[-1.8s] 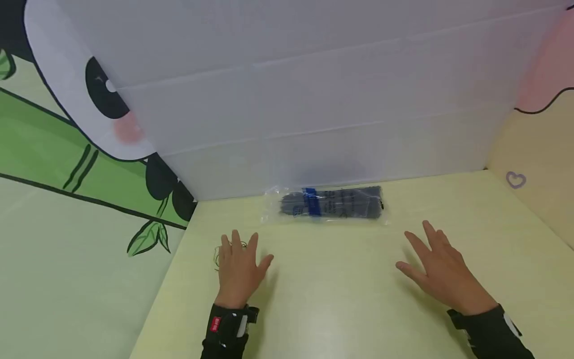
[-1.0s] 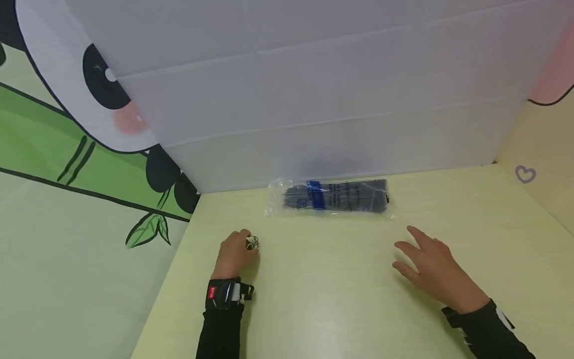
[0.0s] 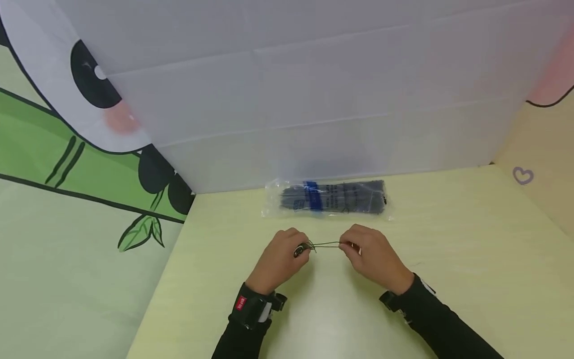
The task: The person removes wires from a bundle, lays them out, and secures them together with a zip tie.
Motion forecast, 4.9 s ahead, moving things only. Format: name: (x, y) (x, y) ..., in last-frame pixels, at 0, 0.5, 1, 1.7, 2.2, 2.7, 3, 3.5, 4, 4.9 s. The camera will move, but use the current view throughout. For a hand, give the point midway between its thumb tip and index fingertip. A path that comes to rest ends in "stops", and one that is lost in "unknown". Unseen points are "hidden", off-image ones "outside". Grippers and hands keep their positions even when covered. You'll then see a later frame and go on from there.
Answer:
tangled wire bundle: (302, 248) (285, 246) (275, 247) (237, 249) (233, 249) (228, 249) stops
black wire: (327, 244) (325, 240) (317, 243) (341, 232) (335, 236) (329, 244) (330, 238) (334, 229) (336, 220) (347, 242)
left hand: (300, 249) (281, 247) (271, 248) (232, 251) (247, 238) (323, 241) (305, 240) (286, 235) (265, 234) (263, 255)
right hand: (332, 248) (350, 244) (356, 247) (373, 235) (355, 231) (337, 242) (348, 243) (377, 231) (406, 219) (425, 234)

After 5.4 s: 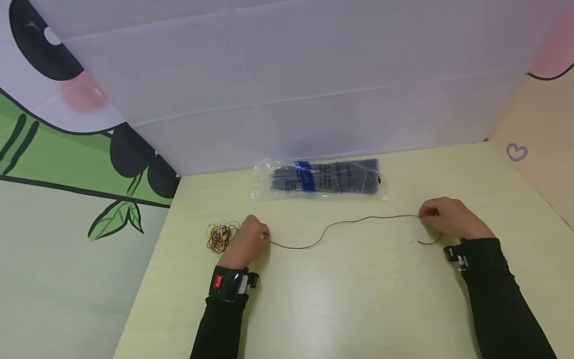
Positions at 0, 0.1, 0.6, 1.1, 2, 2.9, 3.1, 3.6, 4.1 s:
tangled wire bundle: (221, 236) (221, 236) (221, 236) (221, 236) (256, 224) (235, 221) (228, 225) (224, 228) (229, 222)
yellow wire: hidden hidden hidden hidden hidden (264, 225) (272, 222) (288, 206) (312, 184)
left hand: (260, 239) (260, 237) (266, 229) (256, 224) (246, 225) (220, 224) (209, 229) (203, 234) (211, 232)
right hand: (411, 221) (408, 222) (398, 227) (392, 228) (294, 232) (281, 228) (293, 218) (322, 187) (358, 153)

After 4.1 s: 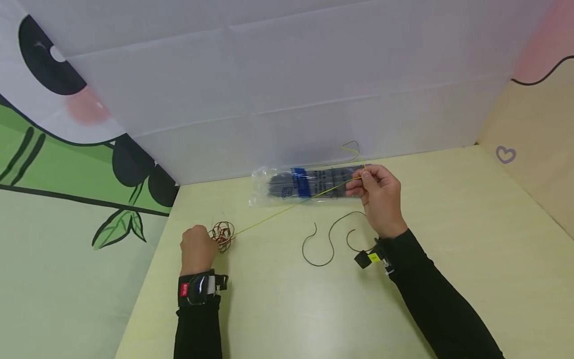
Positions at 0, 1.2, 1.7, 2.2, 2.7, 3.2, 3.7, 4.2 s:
tangled wire bundle: (222, 235) (232, 241) (248, 229) stops
black wire: (334, 231) (334, 231) (334, 231) (334, 231) (336, 232) (338, 227) (339, 229) (346, 230)
yellow wire: (303, 202) (314, 202) (335, 204) (351, 257) (345, 250) (341, 238) (349, 250) (360, 261)
left hand: (203, 244) (221, 237) (228, 217) (270, 250) (296, 253) (273, 248) (283, 253) (280, 236)
right hand: (349, 175) (376, 177) (384, 186) (369, 222) (372, 223) (381, 216) (388, 215) (382, 214)

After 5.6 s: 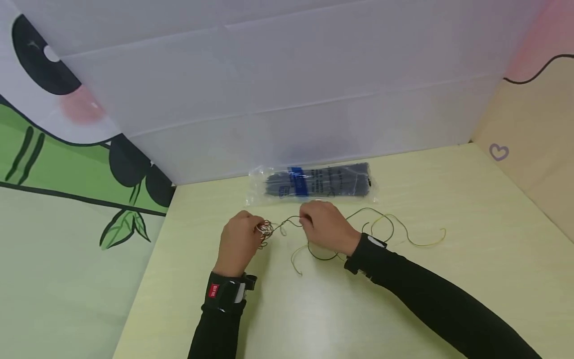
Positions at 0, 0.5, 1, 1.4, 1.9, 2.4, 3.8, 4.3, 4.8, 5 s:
tangled wire bundle: (264, 232) (227, 233) (229, 234) (231, 231) (231, 231) (231, 231) (231, 231) (231, 231) (235, 227) (237, 231)
dark green wire: (287, 222) (325, 206) (318, 215) (311, 239) (318, 233) (322, 215) (349, 218) stops
left hand: (250, 225) (212, 229) (212, 229) (277, 214) (292, 226) (278, 223) (291, 247) (278, 232) (227, 222) (229, 228)
right hand: (294, 222) (341, 187) (338, 188) (310, 221) (310, 227) (353, 213) (402, 218) (401, 209) (383, 207) (369, 212)

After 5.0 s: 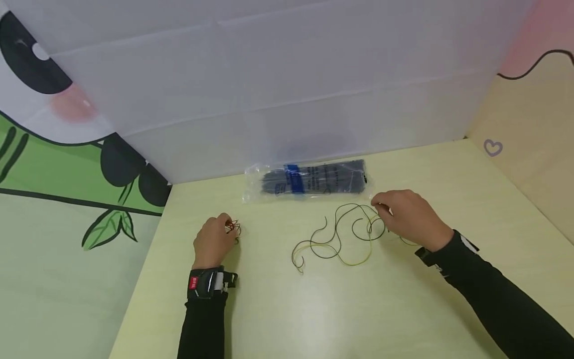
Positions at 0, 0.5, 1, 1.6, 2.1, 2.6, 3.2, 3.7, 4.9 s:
tangled wire bundle: (233, 229) (268, 224) (288, 230) (266, 224) (231, 234) (226, 237) (220, 241) (220, 241) (231, 238)
white wire: hidden hidden hidden (283, 237) (339, 200) (315, 249) (278, 238) (327, 226) (318, 255)
left hand: (225, 227) (259, 220) (284, 227) (252, 224) (216, 230) (243, 222) (283, 229) (278, 233) (223, 230)
right hand: (365, 209) (316, 224) (290, 227) (314, 217) (360, 187) (329, 228) (338, 225) (381, 213) (368, 217)

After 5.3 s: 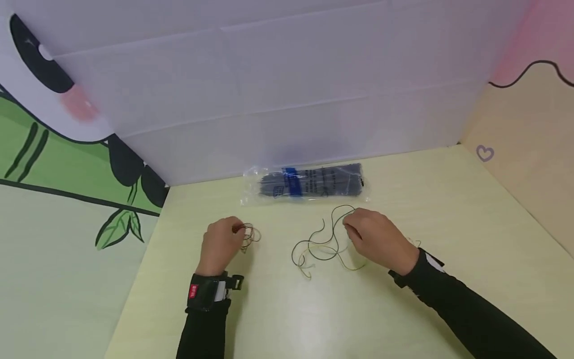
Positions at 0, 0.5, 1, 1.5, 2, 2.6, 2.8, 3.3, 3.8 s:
tangled wire bundle: (249, 236) (296, 236) (246, 227) (220, 224) (212, 227) (198, 240) (210, 242) stops
red wire: hidden (302, 230) (300, 222) (300, 211) (306, 206) (407, 175) (401, 168) (378, 169) hidden
left hand: (238, 231) (282, 227) (234, 219) (207, 226) (195, 227) (183, 235) (193, 239) (208, 221) unknown
right hand: (338, 232) (298, 235) (322, 220) (343, 198) (359, 190) (408, 169) (409, 167) (395, 169) unknown

